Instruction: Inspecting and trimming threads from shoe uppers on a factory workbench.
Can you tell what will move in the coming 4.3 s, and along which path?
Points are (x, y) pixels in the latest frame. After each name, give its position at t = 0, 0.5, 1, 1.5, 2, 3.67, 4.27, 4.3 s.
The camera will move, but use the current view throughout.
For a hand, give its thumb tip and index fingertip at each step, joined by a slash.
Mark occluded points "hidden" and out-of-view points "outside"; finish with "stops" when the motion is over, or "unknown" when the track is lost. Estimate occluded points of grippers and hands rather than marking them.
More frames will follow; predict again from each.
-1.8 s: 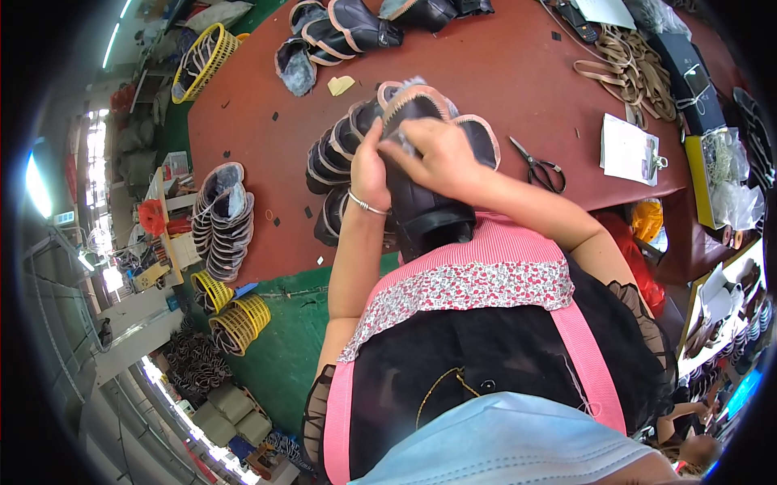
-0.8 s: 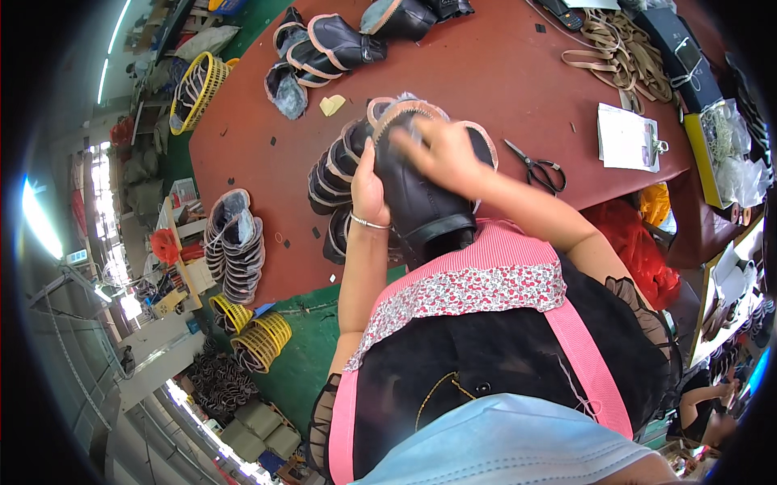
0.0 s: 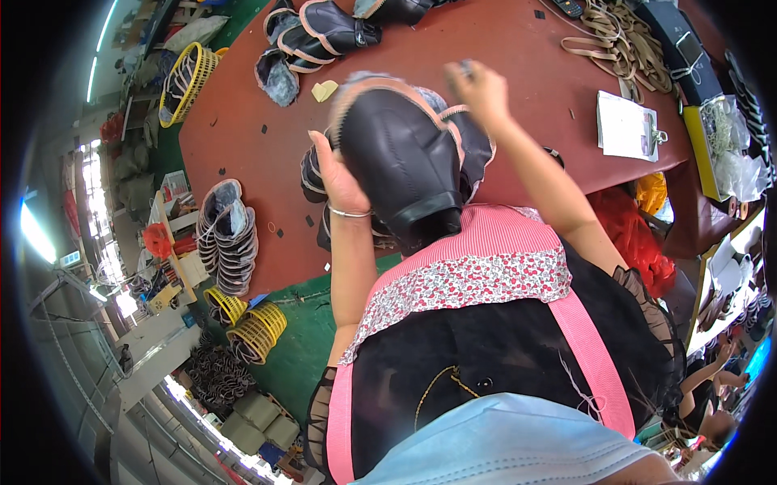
black fur-lined shoe upper: (398, 158) (399, 140) (538, 96) (507, 143) (482, 123) (453, 112) (447, 109) (447, 109)
black fur-lined shoe upper: (474, 145) (474, 145) (457, 152) (444, 156) (421, 148) (372, 106) stops
black fur-lined shoe upper: (295, 61) hidden hidden hidden hidden (339, 63) (354, 57) (350, 59)
black fur-lined shoe upper: (305, 44) (305, 44) (305, 44) (305, 44) hidden (308, 39) (324, 32) (319, 34)
black shoe upper with buckle strap: (338, 27) (338, 27) (338, 27) (338, 27) (338, 27) (338, 27) (372, 22) (368, 24)
small gray cloth scrap: (465, 69) (569, 130) stops
left hand: (318, 130)/(362, 109) (327, 119)/(363, 99) (440, 201)/(443, 196) (401, 148)/(414, 135) (396, 143)/(408, 143) (299, 47)/(313, 59) (319, 40)/(326, 33) (320, 42)/(326, 37)
right hand: (450, 74)/(463, 85) (483, 106)/(472, 97) (573, 87)/(556, 78) (517, 115)/(503, 127) (446, 146)/(454, 143) (451, 100)/(439, 108) (460, 83)/(456, 90) (450, 77)/(446, 85)

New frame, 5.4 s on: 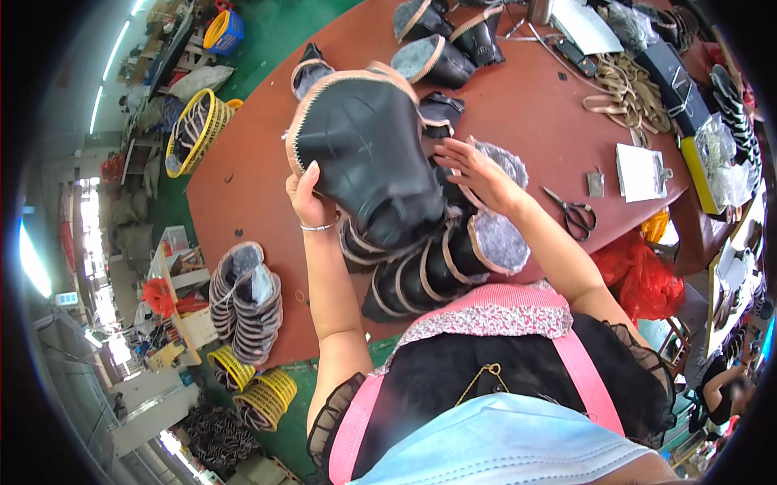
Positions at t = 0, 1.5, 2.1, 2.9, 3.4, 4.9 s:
black fur-lined shoe upper: (386, 80) (436, 205) (496, 215) (513, 238) (544, 264) (544, 264)
black fur-lined shoe upper: (364, 158) (583, 157) (554, 165) (607, 191) (568, 214) (561, 204)
left hand: (311, 165)/(318, 148) (388, 287)/(399, 250) (510, 266)/(497, 237) (494, 220)/(491, 223) (535, 207)/(532, 211) (513, 203)/(519, 206)
right hand: (467, 157)/(444, 147) (637, 126)/(598, 104) (585, 135)/(561, 134) (631, 178)/(619, 166) (584, 208)/(574, 194) (577, 199)/(571, 182)

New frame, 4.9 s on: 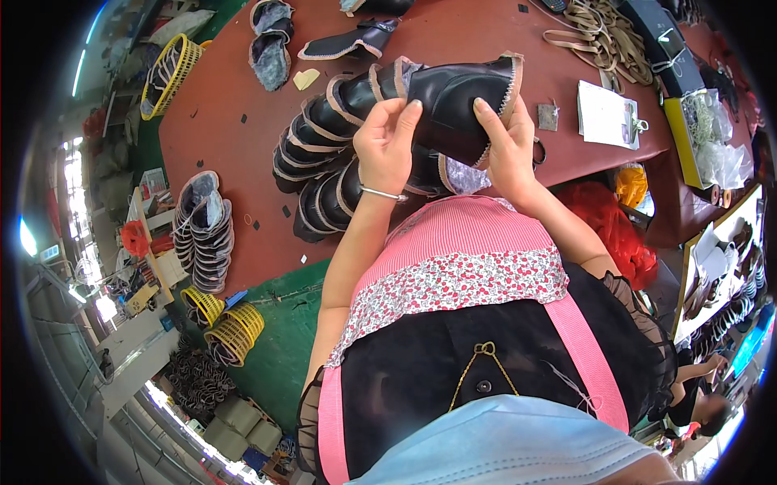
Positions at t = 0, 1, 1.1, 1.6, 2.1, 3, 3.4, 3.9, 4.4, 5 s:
black fur-lined shoe upper: (461, 107) (459, 114) (455, 116) (454, 133) (459, 135) (455, 134) (440, 114) (437, 100) (449, 101) (454, 113)
left hand: (397, 101)/(414, 108) (426, 126)/(417, 106) (424, 122)/(417, 110) (409, 110)/(408, 114) (421, 114)/(419, 108) (412, 117)/(415, 124) (421, 126)/(414, 130) (424, 126)/(425, 123) (422, 123)/(430, 122) (427, 117)/(400, 101)
right hand: (482, 102)/(480, 86) (487, 89)/(477, 85) (484, 90)/(474, 86) (474, 94)/(459, 92) (474, 99)/(454, 100) (467, 95)/(449, 99) (465, 97)/(457, 79) (462, 87)/(447, 90) (463, 101)/(453, 96) (464, 114)/(452, 127)

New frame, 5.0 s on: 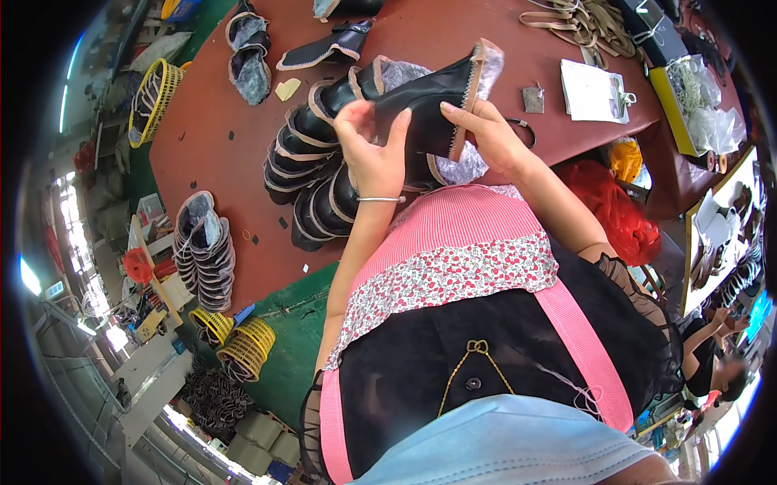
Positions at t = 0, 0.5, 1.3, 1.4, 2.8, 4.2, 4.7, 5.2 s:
black fur-lined shoe upper: (435, 107) (483, 130) (454, 127) (452, 128) (441, 142) (444, 137) (423, 133) (437, 126)
left hand: (408, 114)/(379, 101) (419, 123)/(422, 118) (372, 120)/(375, 124) (369, 118)/(369, 121) (381, 150)/(382, 137) (389, 171)/(388, 158) (393, 151)/(388, 153) (426, 151)/(418, 146)
right hand: (445, 106)/(434, 121) (426, 106)/(412, 111) (401, 131)/(398, 132) (401, 134)/(397, 136) (400, 162)/(399, 172) (408, 166)/(413, 174) (440, 133)/(437, 117) (465, 135)/(439, 129)

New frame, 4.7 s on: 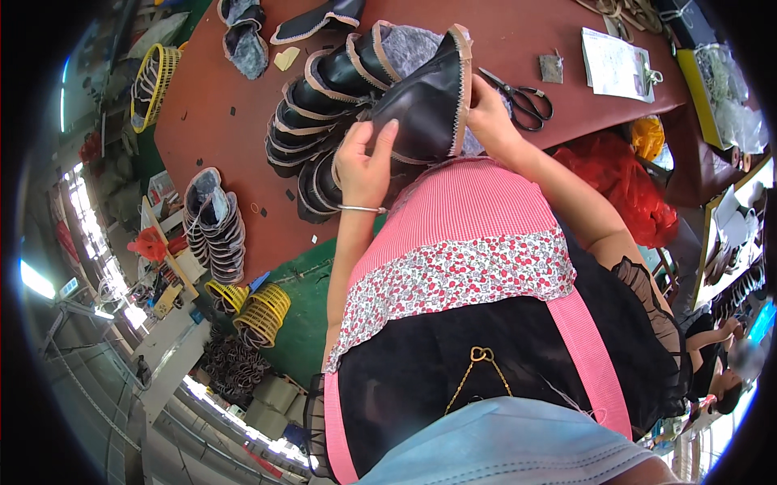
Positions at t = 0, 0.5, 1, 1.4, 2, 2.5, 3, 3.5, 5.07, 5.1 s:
black fur-lined shoe upper: (425, 107) (439, 100) (440, 96) (435, 101) (430, 95) (440, 99) (448, 99) (450, 109) (455, 99) (456, 99)
left hand: (391, 128)/(387, 130) (426, 128)/(419, 122) (440, 139)/(425, 142) (436, 143)/(430, 130) (439, 148)/(432, 121) (443, 141)/(433, 112) (431, 121)/(429, 101) (418, 114)/(420, 102) (445, 131)/(426, 132) (445, 131)/(425, 133)
right hand: (444, 105)/(441, 88) (470, 110)/(442, 103) (447, 109)/(437, 94) (448, 104)/(445, 88) (442, 89)/(455, 62) (465, 72)/(464, 63) (480, 78)/(459, 81) (484, 99)/(460, 99) (458, 115)/(454, 99) (459, 113)/(454, 98)

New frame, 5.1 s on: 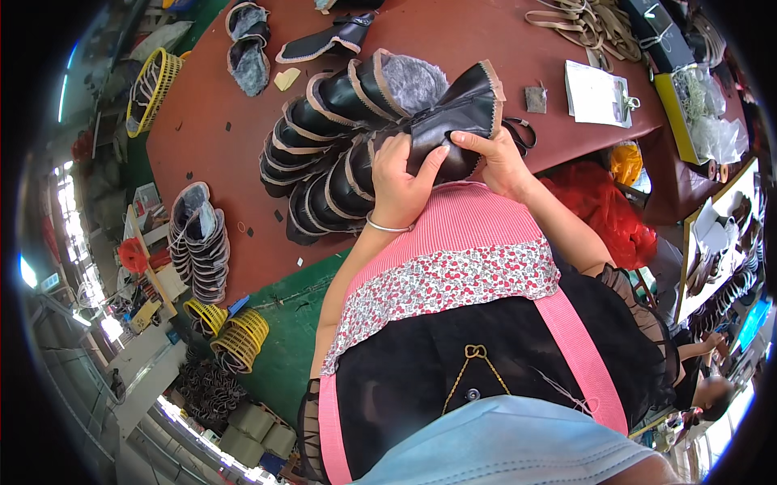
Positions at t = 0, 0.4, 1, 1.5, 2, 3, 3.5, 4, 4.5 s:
black fur-lined shoe upper: (454, 122) (451, 127) (451, 127) (451, 128) (454, 126) (425, 126) (429, 120) stops
left hand: (442, 151)/(423, 152) (439, 152)/(420, 154) (441, 154)/(418, 159) (440, 155)/(423, 154) (439, 153)/(422, 151) (409, 142)/(391, 123) (373, 127)/(370, 122) (376, 132)/(372, 128) (377, 139)/(371, 133)
right hand: (456, 135)/(452, 121) (457, 146)/(451, 131) (451, 144)/(447, 129) (450, 144)/(446, 129) (451, 144)/(448, 128) (425, 103)/(397, 122) (389, 133)/(386, 131) (392, 137)/(393, 131) (387, 142)/(387, 137)

